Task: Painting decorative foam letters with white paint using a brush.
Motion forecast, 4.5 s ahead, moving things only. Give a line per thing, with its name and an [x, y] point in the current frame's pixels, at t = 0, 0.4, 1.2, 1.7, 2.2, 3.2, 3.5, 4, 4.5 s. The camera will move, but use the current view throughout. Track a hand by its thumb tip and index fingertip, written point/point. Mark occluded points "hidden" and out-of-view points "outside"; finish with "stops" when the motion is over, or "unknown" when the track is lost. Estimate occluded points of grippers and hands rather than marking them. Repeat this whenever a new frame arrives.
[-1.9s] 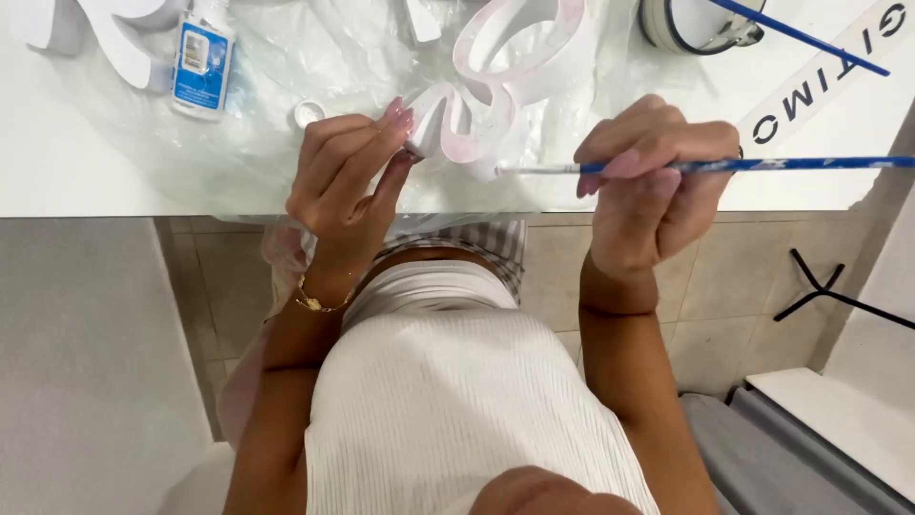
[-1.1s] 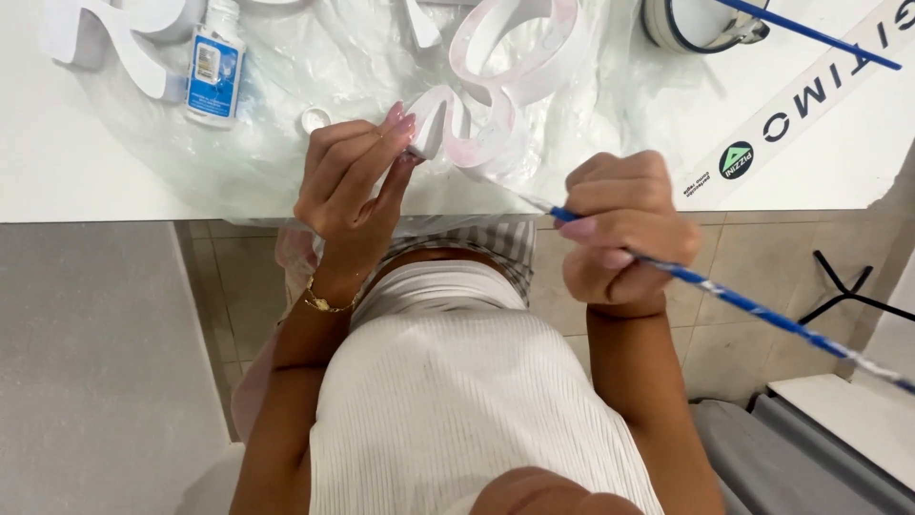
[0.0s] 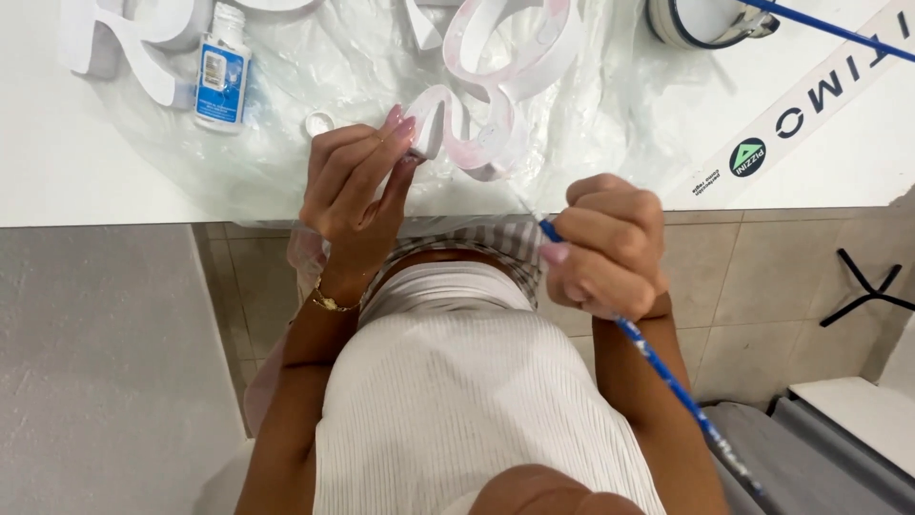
joined white foam letters SO: [490, 89] [487, 89] [476, 112] [461, 123] [444, 120] [432, 124] [434, 124] [450, 117] [473, 91]
paint-flecked blue paintbrush: [629, 332] [576, 332] [712, 154] [718, 139] [680, 123] [699, 193] [698, 203] [689, 246] [680, 277]
left hand: [418, 140]/[414, 130] [418, 143]/[413, 133] [405, 156]/[393, 152] [397, 156]/[388, 154] [389, 153]/[378, 146] [363, 159]/[371, 149] [360, 158]/[373, 148] [393, 163]/[378, 151] [399, 153]/[391, 147]
right hand: [563, 258]/[556, 254] [536, 288]/[518, 263] [660, 155]/[601, 167] [669, 152]/[598, 161] [668, 127]/[605, 121] [628, 177]/[587, 158] [629, 184]/[583, 169] [621, 210]/[566, 205] [643, 251]/[585, 223]

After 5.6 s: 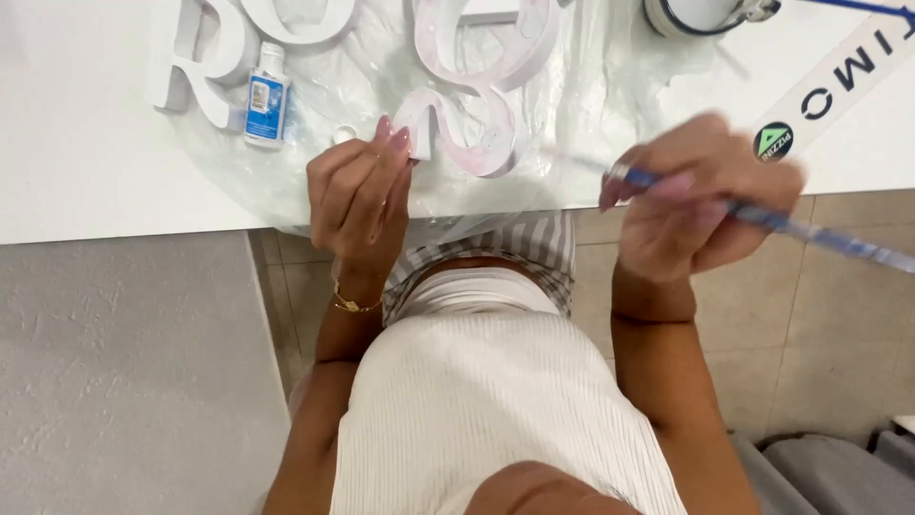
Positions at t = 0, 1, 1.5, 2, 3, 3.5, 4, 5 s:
joined white foam letters SO: [479, 86] [463, 105] [460, 106] [454, 113] [452, 127] [459, 135] [459, 130] [454, 145]
paint-flecked blue paintbrush: [736, 209] [711, 196] [713, 193] [699, 187] [680, 207] [651, 233] [702, 226] hidden
left hand: [406, 137]/[402, 140] [393, 144]/[400, 158] [390, 145]/[396, 160] [387, 156]/[393, 167] [394, 173]/[388, 171] [400, 175]/[391, 175] [400, 170]/[390, 170] [389, 170]/[381, 165]
right hand: [711, 199]/[697, 194] [636, 168]/[598, 169] [642, 166]/[603, 164] [637, 164]/[596, 166] [632, 178]/[600, 178] [586, 185]/[554, 189] [656, 206]/[588, 188] [802, 71]/[833, 52]

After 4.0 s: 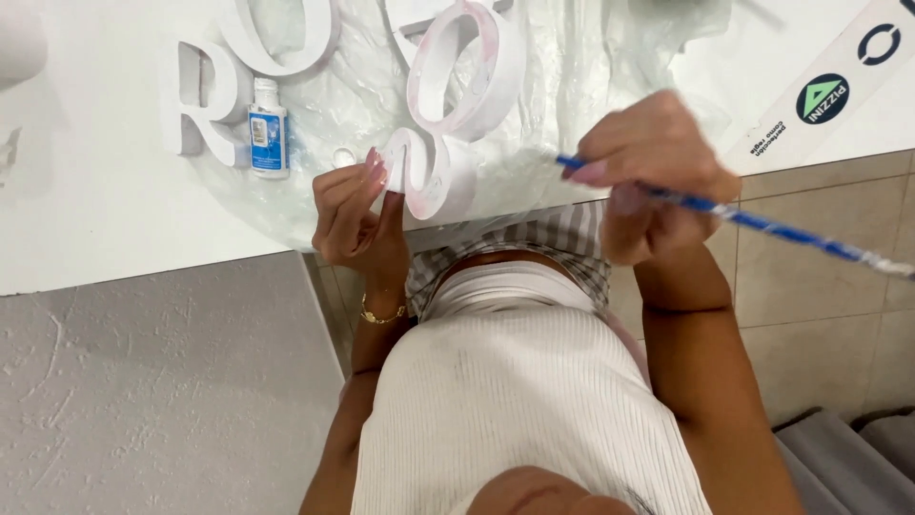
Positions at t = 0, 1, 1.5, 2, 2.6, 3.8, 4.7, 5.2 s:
joined white foam letters SO: [452, 126] [452, 141] [459, 154] [469, 164] [471, 143] stops
paint-flecked blue paintbrush: [715, 210] hidden hidden hidden [747, 86] [738, 218] [725, 211] [734, 162]
right hand: [660, 192]/[583, 178] [824, 14]/outside unknown

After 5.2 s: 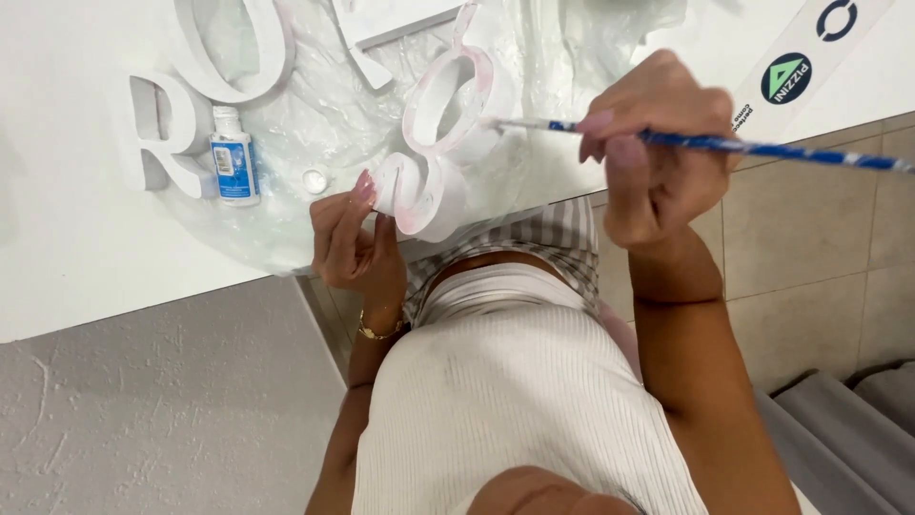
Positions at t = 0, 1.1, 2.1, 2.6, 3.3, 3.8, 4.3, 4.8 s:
joined white foam letters SO: [440, 145] [430, 156] [425, 141] [451, 126] stops
paint-flecked blue paintbrush: [701, 143] [633, 44] [766, 149] [685, 128] [593, 138] [550, 148] [445, 177] [348, 116]
small white paint bottle with blue label: [233, 162] [233, 162] [233, 162] [233, 162] [226, 170] [237, 168] [294, 219] [227, 210]
left hand: [378, 199]/[372, 197] [361, 204]/[355, 194] [391, 210]/[384, 198] [427, 195]/[380, 177] [224, 173]/[195, 174] [252, 177]/[199, 196] [292, 226]/[249, 218] [232, 234]/[181, 214]
right hand: [619, 127]/[596, 130] [641, 40]/[603, 54] [719, 133]/[693, 132] [690, 128]/[663, 117] [615, 135]/[602, 130] [565, 144]/[552, 144] [429, 176]/[415, 177] [342, 123]/[337, 110]

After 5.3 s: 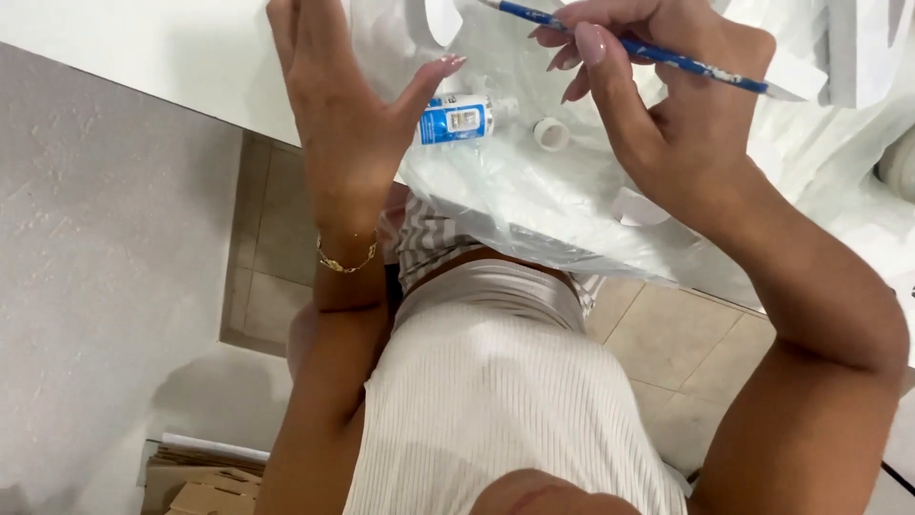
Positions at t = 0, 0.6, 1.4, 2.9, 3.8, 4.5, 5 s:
paint-flecked blue paintbrush: [622, 44] [608, 12] [747, 204] [828, 303] [824, 326] [815, 327] [848, 321]
small white paint bottle with blue label: [460, 119] [460, 119] [457, 116] [432, 123] stops
left hand: [458, 48]/outside [456, 54]/outside [455, 146]/[448, 88] [445, 125]/[450, 94] [612, 268]/[624, 234] [620, 261]/[627, 229] [613, 259]/[623, 229]
right hand: [590, 19]/[562, 29] outside/[545, 18] [761, 205]/[738, 207] [867, 311]/[844, 300] [810, 306]/[786, 297] [790, 295]/[774, 293] [818, 289]/[796, 284]

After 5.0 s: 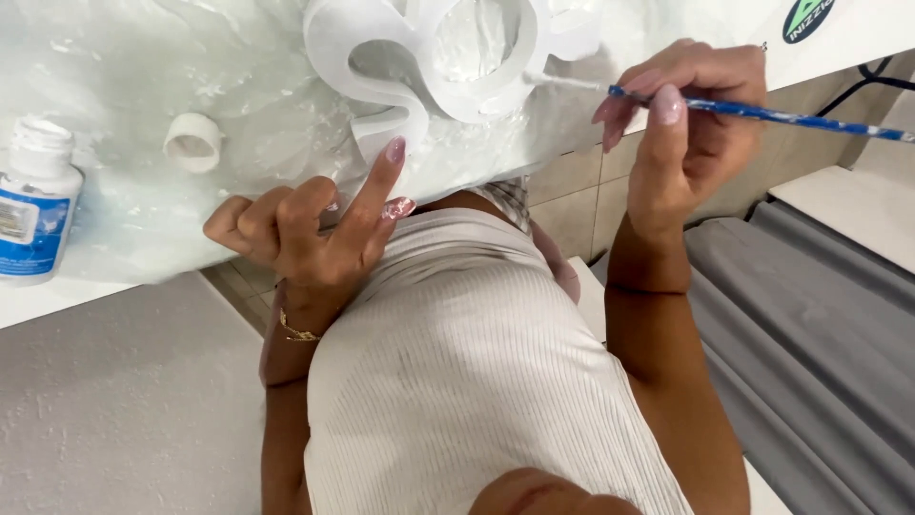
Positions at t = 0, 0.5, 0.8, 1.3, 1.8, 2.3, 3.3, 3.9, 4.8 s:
paint-flecked blue paintbrush: [722, 107] [735, 77] [741, 65] [610, 32] [542, 20] outside outside [587, 41] [702, 162]
left hand: [400, 201]/[392, 151] [395, 197]/[391, 153] [401, 201]/[390, 153] [370, 163]/[387, 156] [399, 180]/[391, 150] [394, 163]/[392, 150] [384, 154]/[392, 153] [356, 167]/[390, 154] [367, 174]/[386, 156]
right hand: [663, 84]/[643, 82] [683, 58]/[649, 55] [692, 34]/[649, 51] [508, 24]/[491, 23] [457, 13]/[446, 7] outside outside outside [626, 143]/[592, 133]

